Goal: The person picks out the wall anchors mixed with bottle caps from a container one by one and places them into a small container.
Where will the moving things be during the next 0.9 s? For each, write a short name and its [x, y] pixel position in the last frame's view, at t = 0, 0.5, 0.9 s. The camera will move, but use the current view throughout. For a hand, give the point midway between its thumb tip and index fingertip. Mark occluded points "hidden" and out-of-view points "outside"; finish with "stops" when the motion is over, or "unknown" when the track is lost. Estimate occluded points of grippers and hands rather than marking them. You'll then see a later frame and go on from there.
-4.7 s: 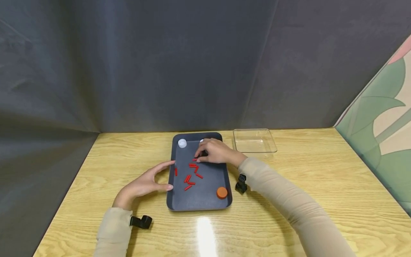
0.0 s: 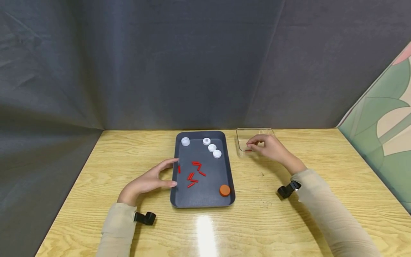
right hand: [253, 145] [248, 145] [238, 150]

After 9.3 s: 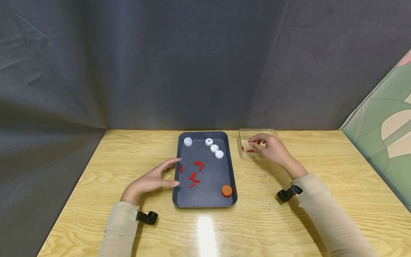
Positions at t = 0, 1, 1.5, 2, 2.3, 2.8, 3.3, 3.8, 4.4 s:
right hand: [254, 143] [237, 155] [228, 163] [218, 171] [213, 176] [205, 180] [199, 185] [198, 187] [199, 189]

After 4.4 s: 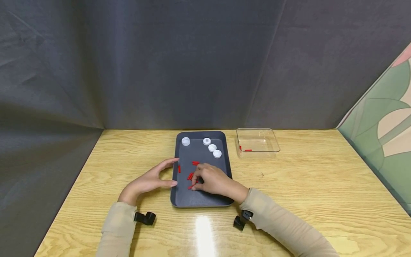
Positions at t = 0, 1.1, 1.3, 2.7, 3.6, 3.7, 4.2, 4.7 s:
red wall anchor: [191, 187] [194, 187] [197, 185] [224, 164] [236, 152] [238, 151] [241, 146] [242, 142]
right hand: [197, 189] [200, 186] [203, 184] [230, 165] [243, 154] [244, 153] [248, 148] [249, 143]

